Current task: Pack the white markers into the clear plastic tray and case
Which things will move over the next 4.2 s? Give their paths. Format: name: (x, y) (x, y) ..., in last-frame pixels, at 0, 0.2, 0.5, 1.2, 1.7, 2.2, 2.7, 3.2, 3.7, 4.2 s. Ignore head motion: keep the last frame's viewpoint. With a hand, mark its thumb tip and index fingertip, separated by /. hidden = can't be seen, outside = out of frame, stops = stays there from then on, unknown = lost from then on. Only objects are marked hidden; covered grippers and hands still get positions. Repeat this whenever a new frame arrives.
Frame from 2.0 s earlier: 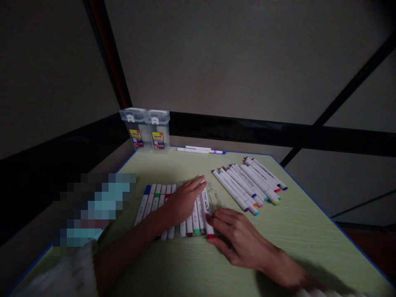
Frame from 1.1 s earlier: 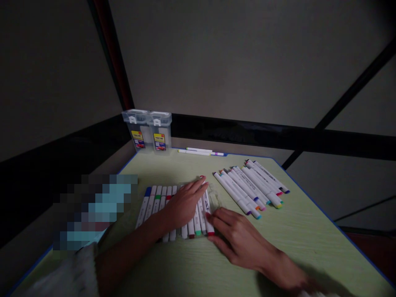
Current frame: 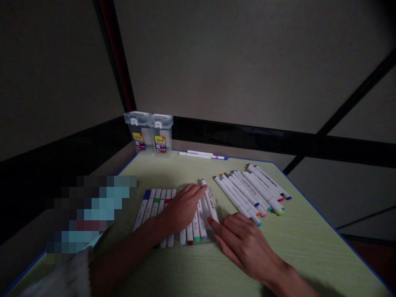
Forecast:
white marker with red caps: (210, 204) (214, 203) (227, 195) (224, 194) (221, 193) stops
white marker with yellow caps: (195, 154) (195, 154) (195, 154) (195, 154) (195, 154) (195, 154) (195, 154) (195, 154) (192, 156) (187, 158)
left hand: (195, 201)/(210, 188) (196, 201)/(209, 189) (196, 203)/(209, 195) (197, 203)/(206, 201) (197, 203)/(204, 202) (197, 203)/(205, 203) (202, 179)/(208, 176) (191, 163)/(191, 153) (187, 163)/(186, 157) (177, 163)/(180, 162)
right hand: (216, 237)/(206, 224) (223, 231)/(213, 221) (236, 216)/(227, 208) (236, 217)/(225, 205) (234, 215)/(230, 217) (230, 217)/(227, 227) (215, 231)/(217, 235) stops

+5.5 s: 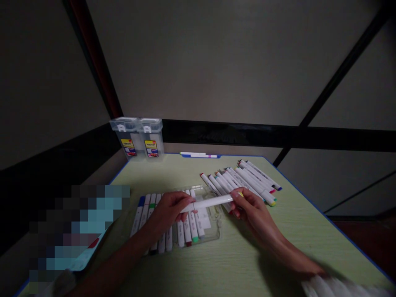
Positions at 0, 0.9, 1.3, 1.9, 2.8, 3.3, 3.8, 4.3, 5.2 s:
white marker with yellow caps: (210, 202) (212, 198) (211, 198) (213, 199) (200, 221) (201, 222) (202, 222) (202, 220) (203, 215)
left hand: (194, 199)/(195, 208) (188, 190)/(187, 190) (183, 187)/(184, 186) (186, 189)/(186, 189) (187, 193)/(182, 195) (187, 199)/(190, 189) (189, 206)/(194, 191) (191, 208)/(195, 191) (196, 214)/(202, 196)
right hand: (231, 191)/(232, 200) (232, 195)/(233, 205) (226, 202)/(226, 206) (230, 201)/(231, 206) (217, 261)/(206, 244) (212, 272)/(204, 244) (211, 271)/(201, 246) (208, 261)/(200, 240) (206, 251)/(201, 235)

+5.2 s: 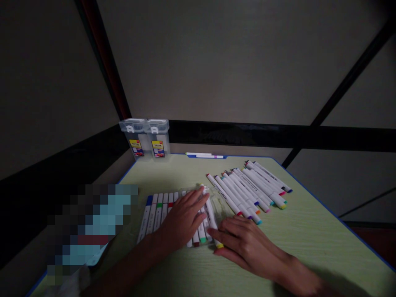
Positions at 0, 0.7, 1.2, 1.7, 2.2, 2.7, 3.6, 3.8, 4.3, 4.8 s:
right hand: (214, 252)/(209, 236) (215, 250)/(209, 234) (215, 249)/(208, 232) (214, 249)/(207, 234) (214, 250)/(206, 233) (214, 251)/(206, 233) (218, 253)/(207, 232) (216, 242)/(207, 230) (217, 250)/(207, 231) (215, 249)/(208, 232)

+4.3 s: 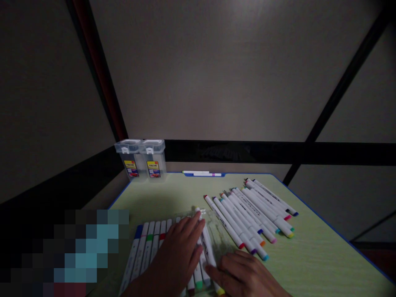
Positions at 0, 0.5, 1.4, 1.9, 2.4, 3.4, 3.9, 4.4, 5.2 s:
white marker with yellow caps: (209, 249) (208, 249) (212, 253) (215, 252) (241, 251) (239, 217) (240, 215) (240, 214) (243, 218)
left hand: (196, 246)/(207, 224) (195, 244)/(206, 223) (195, 243)/(204, 222) (186, 236)/(200, 222) (198, 243)/(204, 244) (204, 258)/(208, 267) (197, 255)/(205, 266) (199, 242)/(204, 247) (186, 190)/(190, 186)
right hand: outside/(206, 273) outside/(207, 274) (219, 283)/(212, 272) unknown

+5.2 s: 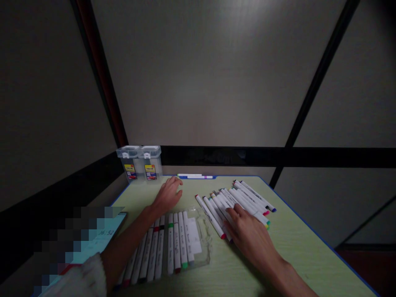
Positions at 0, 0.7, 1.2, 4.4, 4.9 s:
right hand: (231, 222)/(228, 220) (220, 234)/(211, 214) (226, 233)/(215, 213) (221, 235)/(210, 223) (221, 234)/(209, 222)

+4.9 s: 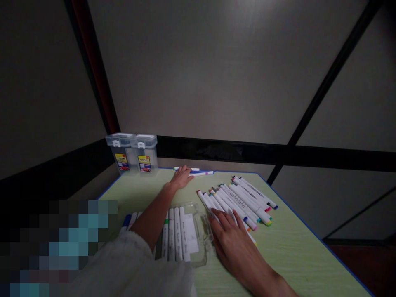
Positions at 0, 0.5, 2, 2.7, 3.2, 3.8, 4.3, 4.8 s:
white marker with purple band: (200, 173) (199, 177) (196, 225) (187, 245) (192, 241) (192, 237) (190, 238) (185, 239)
left hand: (193, 176)/(192, 171) (193, 176)/(192, 171) (194, 250)/(190, 256) (196, 261)/(194, 275) (189, 258)/(202, 241) (180, 239)/(195, 221) (184, 241)/(196, 224) (184, 242)/(190, 220)
right hand: (219, 233)/(207, 219) (219, 233)/(208, 222) (206, 248)/(195, 224) (200, 269)/(187, 235) (209, 261)/(199, 257) (207, 259)/(205, 274) (202, 259)/(197, 263) (204, 257)/(194, 258)

